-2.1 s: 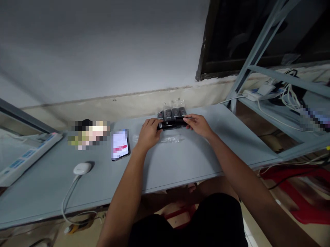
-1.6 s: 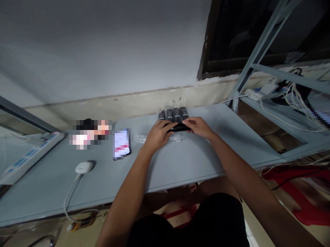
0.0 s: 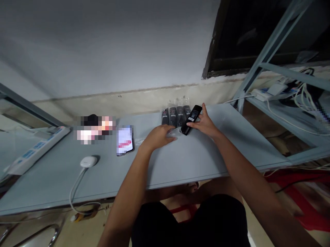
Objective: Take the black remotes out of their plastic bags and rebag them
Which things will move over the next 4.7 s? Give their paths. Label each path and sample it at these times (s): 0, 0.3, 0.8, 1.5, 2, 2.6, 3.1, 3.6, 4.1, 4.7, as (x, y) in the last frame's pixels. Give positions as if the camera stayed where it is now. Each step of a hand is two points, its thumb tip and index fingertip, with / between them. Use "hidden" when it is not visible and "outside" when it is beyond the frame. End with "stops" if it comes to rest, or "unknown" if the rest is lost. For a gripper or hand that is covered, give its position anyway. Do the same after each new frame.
black remote control: (191, 120) (188, 119) (185, 118) (181, 121) (178, 130) (174, 153) (174, 154) (174, 156) (174, 157) (174, 154)
clear plastic bag: (160, 138) (158, 138) (158, 137) (159, 141) (171, 150) (174, 152) (174, 151) (175, 152) (175, 154) (174, 151)
left hand: (175, 139)/(176, 128) (177, 136)/(175, 127) (177, 131)/(174, 123) (180, 129)/(176, 124) (176, 124)/(177, 128) (178, 126)/(177, 128) (177, 124)/(176, 126) (178, 126)/(177, 127) (181, 126)/(179, 127) (177, 122)/(173, 120)
right hand: (187, 123)/(205, 103) (184, 121)/(199, 104) (183, 120)/(199, 105) (177, 126)/(191, 106) (181, 125)/(182, 113) (178, 129)/(180, 134) (180, 127)/(183, 128) (180, 126)/(181, 125) (179, 126)/(180, 129) (178, 133)/(176, 133)

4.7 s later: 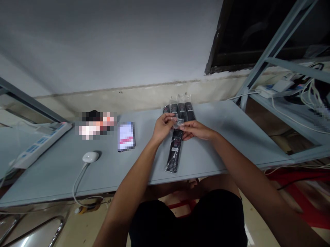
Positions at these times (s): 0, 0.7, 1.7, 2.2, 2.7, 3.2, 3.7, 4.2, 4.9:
black remote control: (175, 150) (178, 146) (184, 140) (205, 112) (202, 109) stops
clear plastic bag: (175, 147) (178, 143) (184, 139) (205, 111) (202, 107) stops
black remote control: (190, 112) (190, 112) (190, 112) (190, 112) (191, 108) (190, 111) (172, 119) (168, 109) (170, 115)
clear plastic bag: (189, 110) (189, 110) (189, 110) (189, 110) (191, 107) (190, 110) (176, 121) (170, 111) (172, 115)
left hand: (178, 119)/(174, 116) (180, 121)/(177, 124) (183, 127)/(179, 120) (175, 118)/(175, 118) (173, 118)/(174, 120) (177, 118)/(177, 119) (177, 121)/(174, 121) (166, 113)/(160, 107) (159, 108)/(159, 108)
right hand: (179, 130)/(177, 130) (181, 126)/(179, 125) (182, 129)/(182, 122) (203, 106)/(203, 100) (191, 119)/(188, 107) (190, 114)/(185, 113) (186, 117)/(183, 118) (193, 112)/(193, 112) (191, 116)/(191, 117)

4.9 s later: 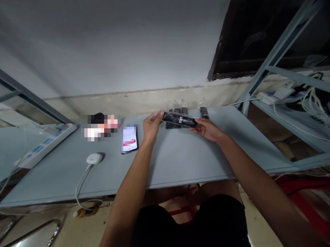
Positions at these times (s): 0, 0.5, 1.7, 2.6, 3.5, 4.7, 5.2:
black remote control: (180, 120) (182, 122) (188, 126) (199, 117) (192, 115) (189, 117) (191, 124)
clear plastic bag: (177, 119) (175, 119) (169, 132) (172, 138) (178, 138) stops
left hand: (164, 111)/(163, 112) (163, 112)/(159, 109) (176, 133)/(182, 123) (183, 140)/(187, 129) (105, 107)/(102, 105) (103, 108)/(98, 110) (188, 136)/(194, 125)
right hand: (194, 120)/(194, 121) (192, 123)/(193, 123) (194, 122)/(193, 121) (192, 124)/(195, 115) (192, 123)/(193, 121) (191, 124)/(193, 123) (190, 128)/(187, 124)

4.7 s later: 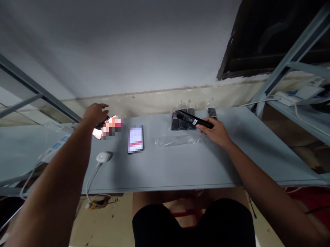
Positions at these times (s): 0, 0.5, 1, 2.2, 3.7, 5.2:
black remote control: (195, 120) (195, 126) (189, 127) (185, 124) (184, 126) (189, 129)
left hand: (112, 108)/(108, 111) (194, 139)/(201, 127) (188, 133)/(194, 125) (176, 130)/(180, 121) (176, 130)/(179, 122) (187, 134)/(192, 124)

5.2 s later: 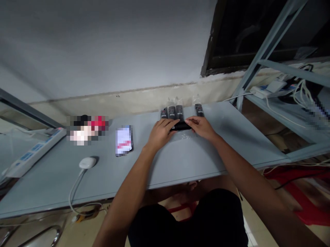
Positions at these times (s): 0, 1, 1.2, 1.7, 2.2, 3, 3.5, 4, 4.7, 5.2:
black remote control: (178, 126) (179, 126) (182, 129) (197, 110) (196, 114) (187, 119) (181, 131) (175, 154) stops
clear plastic bag: (173, 138) (173, 138) (173, 138) (165, 139) (166, 136) (168, 140) (175, 151) stops
left hand: (176, 131)/(180, 121) (180, 132)/(183, 123) (180, 131)/(185, 122) (183, 141)/(179, 125) (177, 136)/(177, 125) (183, 134)/(181, 124) (178, 128)/(177, 132) (177, 129)/(176, 131) (177, 129)/(175, 126) (175, 126)/(171, 120)
right hand: (185, 121)/(185, 123) (185, 124)/(187, 125) (183, 128)/(180, 123) (195, 114)/(200, 103) (192, 117)/(211, 99) (185, 122)/(198, 103) (184, 126)/(183, 112) (181, 131)/(181, 134) (181, 127)/(183, 129) (179, 131)/(179, 131)

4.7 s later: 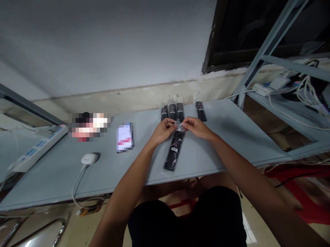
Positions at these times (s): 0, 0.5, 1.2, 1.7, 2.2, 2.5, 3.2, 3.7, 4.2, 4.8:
black remote control: (174, 151) (173, 151) (176, 148) (177, 146) (180, 145) (182, 145) (191, 122) (191, 115) (190, 111) (190, 111)
clear plastic bag: (174, 148) (173, 147) (176, 144) (177, 142) (180, 143) (182, 143) (190, 120) (190, 113) (190, 109) (190, 109)
black remote in plastic bag: (180, 112) (180, 112) (180, 112) (180, 112) (180, 112) (180, 112) (180, 112) (180, 112) (180, 112) (167, 115)
left hand: (177, 126)/(175, 123) (175, 123)/(171, 117) (179, 124)/(175, 129) (177, 122)/(175, 126) (177, 126)/(176, 124) (174, 125)/(177, 125) (176, 125)/(175, 122) (174, 126)/(175, 123) (173, 124)/(175, 123) (167, 122)/(162, 115)
right hand: (180, 124)/(183, 127) (179, 129)/(179, 129) (181, 120)/(182, 125) (179, 127)/(178, 127) (181, 127)/(179, 125) (183, 125)/(183, 126) (189, 111)/(191, 107) (186, 106)/(188, 110) (182, 122)/(179, 120) (182, 118)/(180, 117)

